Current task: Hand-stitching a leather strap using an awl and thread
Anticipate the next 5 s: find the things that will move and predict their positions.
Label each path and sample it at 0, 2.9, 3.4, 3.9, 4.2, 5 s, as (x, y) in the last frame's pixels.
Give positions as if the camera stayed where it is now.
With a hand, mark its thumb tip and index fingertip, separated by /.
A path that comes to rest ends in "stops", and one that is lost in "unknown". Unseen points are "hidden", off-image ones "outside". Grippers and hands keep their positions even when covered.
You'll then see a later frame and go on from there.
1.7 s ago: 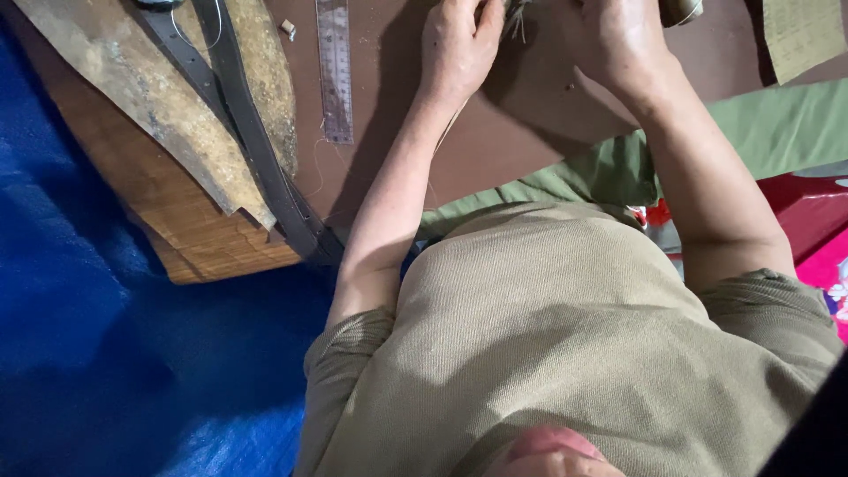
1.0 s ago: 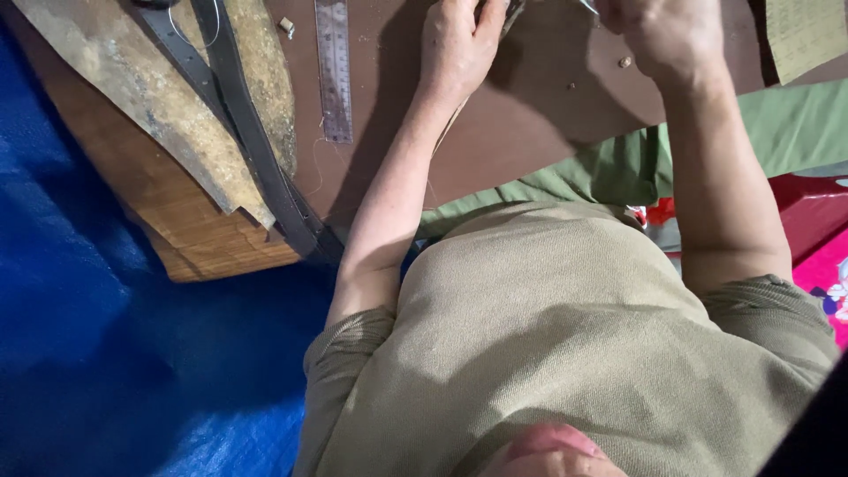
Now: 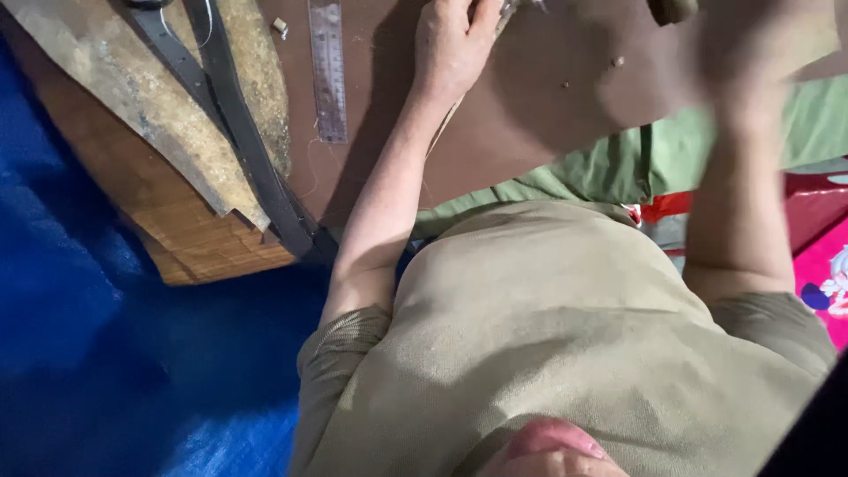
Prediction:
brown leather strap: (501, 20) outside (500, 17) (478, 54) (471, 58) (472, 62)
wooden-handled awl: (676, 8) (676, 8) (659, 28) (644, 47) (569, 69) (562, 64)
left hand: outside/(468, 26) outside outside/(460, 21) outside/(467, 2) outside/(457, 5) outside/(456, 10)
right hand: outside/(753, 9) (733, 50)/(766, 71) unknown

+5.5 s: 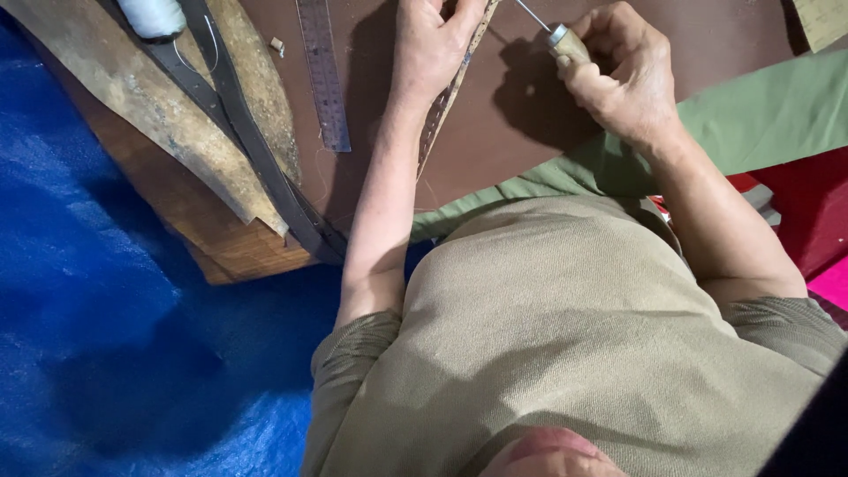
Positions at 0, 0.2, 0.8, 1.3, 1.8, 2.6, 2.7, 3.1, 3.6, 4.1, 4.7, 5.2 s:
brown leather strap: (466, 56) (450, 83) (457, 9) (464, 16) (476, 18) (517, 30) (519, 29) (525, 16) (525, 10) (522, 8) (532, 8) (536, 6)
wooden-handled awl: (567, 46) (569, 46) (553, 35) outside outside hidden hidden hidden hidden hidden hidden hidden
left hand: outside/(461, 11) outside/(450, 26) outside outside outside (525, 18)/outside (524, 21)/outside (545, 14)/outside (557, 15)/outside (542, 30)/outside (551, 28)/outside (561, 24)/outside
right hand: (563, 52)/(575, 51) (565, 56)/(578, 48) (540, 67)/(545, 25) (504, 17)/outside (510, 20)/outside outside outside/(569, 2) outside outside outside/(581, 4) outside/(590, 19) outside/(600, 15)

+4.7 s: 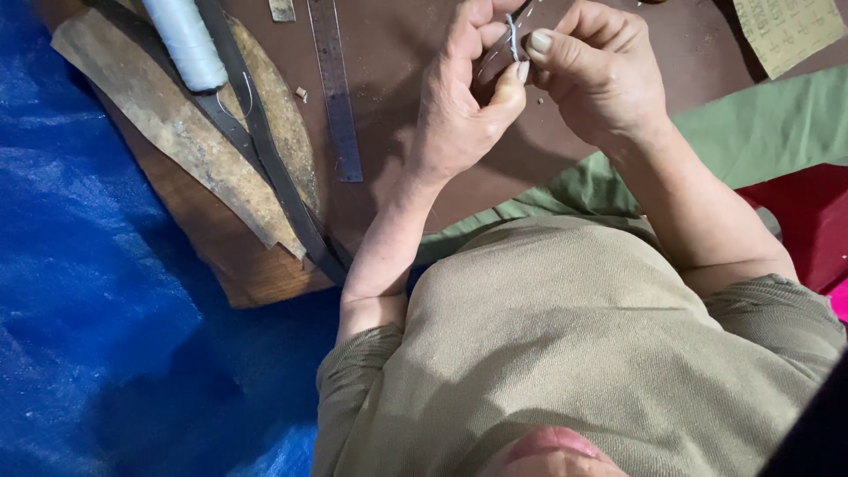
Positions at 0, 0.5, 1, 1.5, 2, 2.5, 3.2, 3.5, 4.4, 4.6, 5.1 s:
brown leather strap: (500, 53) (503, 51) (500, 38) (509, 23) (510, 19) (507, 35) (495, 47) (501, 47) (485, 47) (483, 50) (482, 57)
white stitching thread: (513, 37) (515, 38) (497, 30) (493, 28) (493, 28) (499, 33) (498, 33) (505, 32) (496, 30) stops
left hand: (516, 68)/(521, 7) (524, 64)/(521, 13) (499, 65)/(507, 79) (503, 54)/(510, 79) (501, 54)/(507, 79) (508, 66)/(515, 76) (506, 68)/(504, 75) (510, 69)/(503, 75) (502, 60)/(503, 73) (501, 61)/(497, 77) (504, 61)/(491, 75)
right hand: (531, 37)/(550, 59) (535, 34)/(558, 56) (524, 36)/(549, 59) (519, 27)/(543, 57) (521, 26)/(535, 57) (531, 25)/(546, 56) (523, 37)/(544, 59) (527, 39)/(544, 61) (519, 50)/(532, 50) (513, 51)/(525, 58) (518, 52)/(530, 61)

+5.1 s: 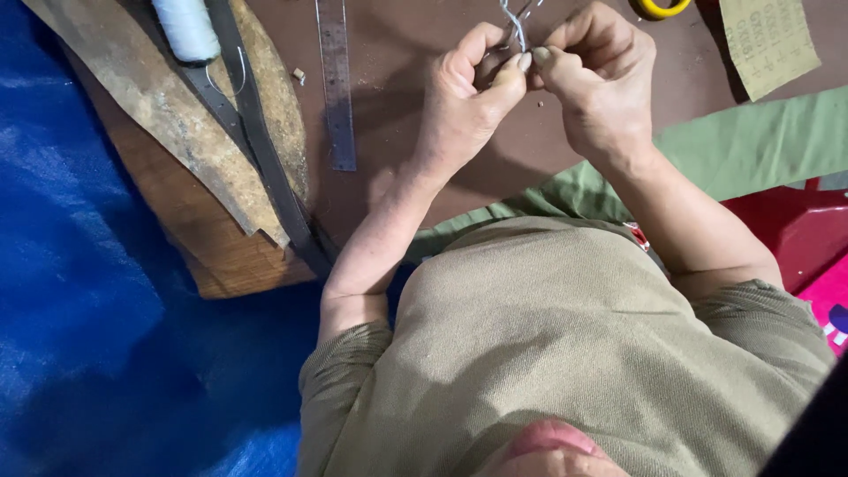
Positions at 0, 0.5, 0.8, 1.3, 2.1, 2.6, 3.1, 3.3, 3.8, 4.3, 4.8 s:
brown leather strap: (504, 56) (512, 48) (524, 48) (524, 46) (516, 44) (522, 43) (478, 96) (479, 107) (473, 114) (467, 120) (463, 123)
wooden-handled awl: hidden hidden hidden hidden hidden hidden (517, 49) (522, 59) (548, 85) (556, 92) (552, 103)
white stitching thread: (518, 32) (525, 24) (534, 27) (535, 28) (525, 28) (531, 28) (490, 36) (493, 37) (508, 37) (492, 51) (486, 64)
left hand: (526, 61)/(513, 74) (533, 54)/(527, 57) (538, 60)/(528, 63) (537, 60)/(527, 64) (531, 55)/(526, 68) (534, 53)/(531, 66) (493, 65)/(516, 54) (497, 67)/(501, 73) (483, 37)/(503, 3) (476, 37)/(476, 50) (466, 33)/(477, 47)
right hand: (537, 55)/(550, 64) (550, 20)/(561, 45) (556, 26)/(571, 58) (559, 29)/(571, 63) (549, 17)/(563, 56) (555, 19)/(563, 55) (520, 71)/(527, 28) (515, 78)/(528, 45) (544, 108)/(547, 81) (559, 108)/(557, 89) (557, 116)/(554, 97)

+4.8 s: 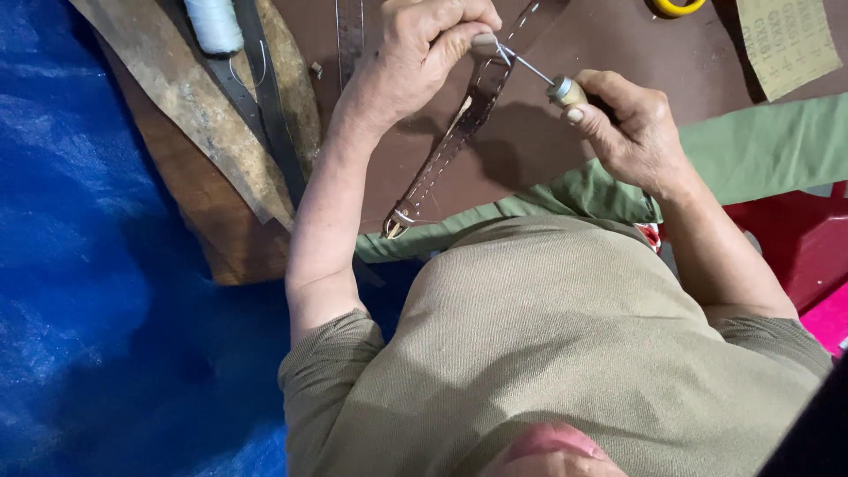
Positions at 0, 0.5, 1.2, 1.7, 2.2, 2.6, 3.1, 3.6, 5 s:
brown leather strap: (476, 109) (476, 104) (480, 101) (477, 101) (472, 106) (471, 107) (471, 115) (487, 93) (476, 109)
wooden-handled awl: (567, 94) (570, 88) (570, 96) (572, 88) (561, 94) (562, 98) (563, 85) (542, 104) (543, 104)
white stitching thread: (501, 49) (502, 42) (509, 45) (512, 41) (501, 55) (500, 53) (507, 44) (487, 60) (478, 68)
left hand: (482, 18)/(492, 32) (481, 14)/(487, 33) (497, 21)/(497, 37) (497, 44)/(493, 47) (509, 36)/(499, 47) (505, 26)/(504, 36) (482, 72)/(485, 75) (464, 36)/(475, 33) (458, 62)/(476, 89)
right hand: (571, 107)/(569, 89) (572, 101)/(566, 89) (574, 111)/(569, 94) (573, 102)/(574, 88) (561, 110)/(565, 94) (562, 115)/(565, 95) (564, 98)/(562, 87) (543, 116)/(550, 101) (546, 117)/(550, 100)

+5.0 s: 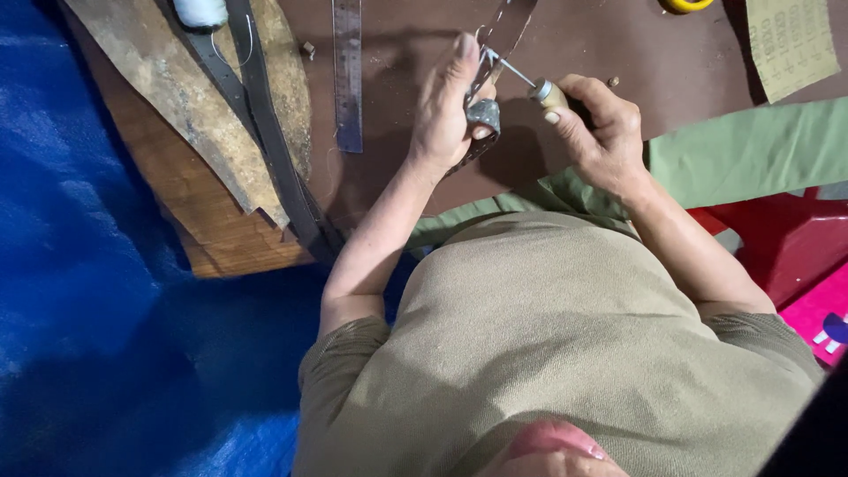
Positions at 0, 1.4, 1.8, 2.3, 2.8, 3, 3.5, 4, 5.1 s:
brown leather strap: (482, 99) (486, 85) (490, 91) (501, 89) (499, 87) (501, 81) (495, 76) (500, 87) (483, 44)
wooden-handled awl: (549, 97) (559, 101) (576, 101) (566, 122) (567, 113) (565, 114) (558, 121) (580, 116) (561, 107)
white stitching thread: (486, 56) (468, 88) (473, 87) (480, 80) (477, 75) (477, 67) (474, 66) (470, 70) (464, 44)
left hand: (467, 48)/(482, 78) (491, 105)/(497, 98) (499, 118)/(506, 107) (514, 120)/(523, 93) (504, 117)/(517, 100) (503, 99)/(512, 96) (504, 101)/(518, 77) (496, 107)/(514, 91) (500, 73)/(491, 63)
right hand: (551, 111)/(555, 92) (556, 118)/(558, 93) (571, 119)/(586, 93) (552, 144)/(569, 106) (552, 134)/(569, 103) (550, 135)/(565, 102) (553, 137)/(559, 111) (567, 135)/(585, 104) (552, 119)/(560, 103)

